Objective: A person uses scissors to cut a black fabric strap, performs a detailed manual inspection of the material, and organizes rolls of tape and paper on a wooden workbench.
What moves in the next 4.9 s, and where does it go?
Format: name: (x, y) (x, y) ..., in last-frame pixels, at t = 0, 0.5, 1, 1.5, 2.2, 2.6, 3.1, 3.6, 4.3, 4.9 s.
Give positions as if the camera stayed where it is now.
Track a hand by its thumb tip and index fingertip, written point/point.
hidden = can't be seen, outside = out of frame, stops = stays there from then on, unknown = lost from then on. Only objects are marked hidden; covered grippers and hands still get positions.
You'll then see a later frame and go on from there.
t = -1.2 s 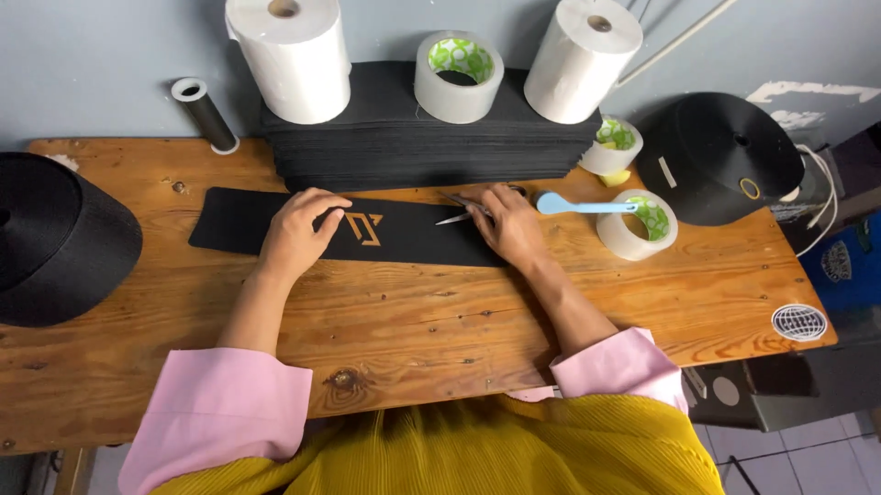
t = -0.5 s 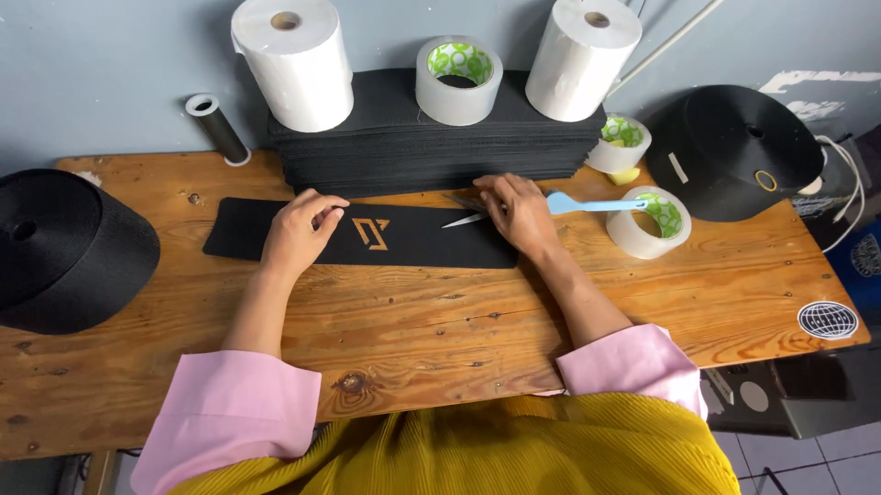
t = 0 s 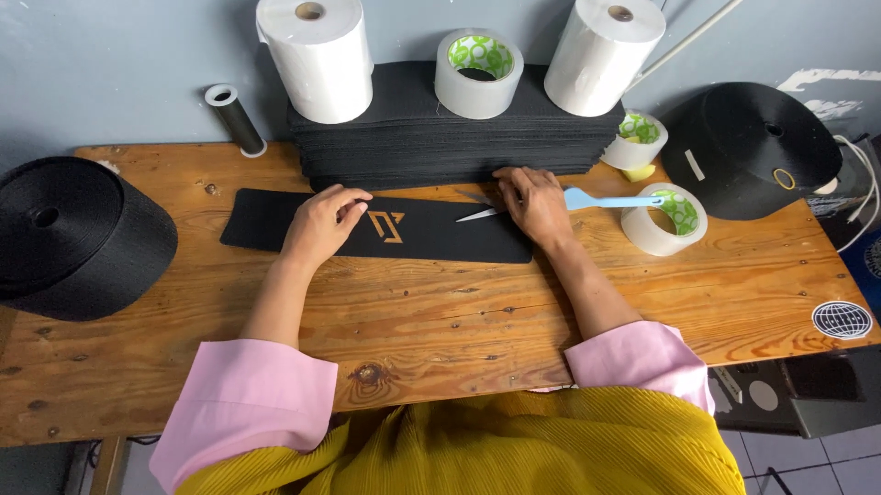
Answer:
black fabric strap with orange logo: (380, 227) (380, 227) (380, 227) (380, 227) (381, 222) (381, 228) (380, 228) (379, 229) (393, 241) (412, 253)
black-handled scissors: (500, 210) (500, 210) (500, 210) (500, 210) (503, 203) (504, 205) (507, 204) (502, 205) (512, 198) (518, 193)
left hand: (363, 206)/(369, 199) (348, 206)/(353, 199) (365, 215)/(371, 207) (366, 220)/(370, 200) (389, 244)/(385, 195) (383, 245)/(381, 198) (383, 241)/(376, 197) (382, 240)/(373, 197) (397, 251)/(390, 209) (410, 240)/(410, 217)
right hand: (497, 183)/(500, 176) (517, 178)/(515, 170) (514, 181)/(511, 176) (535, 172)/(528, 168) (510, 204)/(508, 187) (509, 216)/(507, 189) (533, 214)/(531, 188) (526, 226)/(531, 195) (536, 208)/(539, 194) (476, 226)/(484, 206)

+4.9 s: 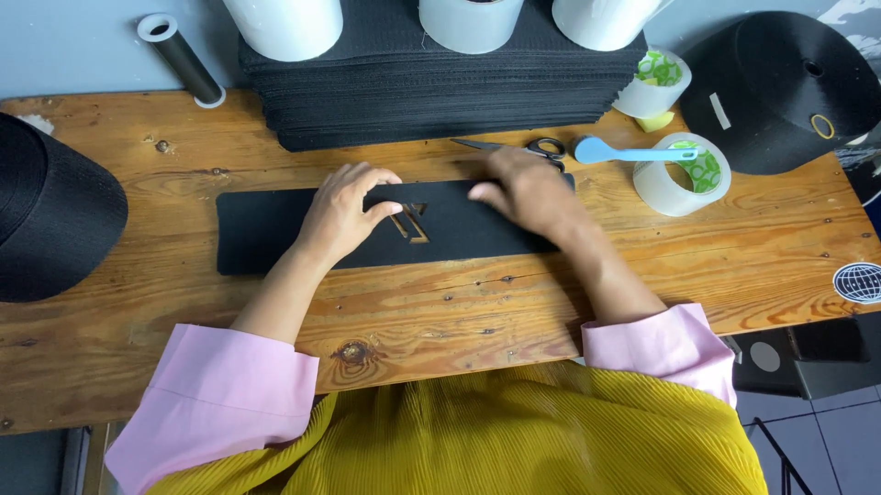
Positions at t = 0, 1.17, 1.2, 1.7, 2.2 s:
large black hook-and-loop tape roll: (44, 209) (53, 202) (53, 202) (133, 147) (144, 151)
right hand: (471, 191)/(480, 168) (466, 201)/(460, 177) stops

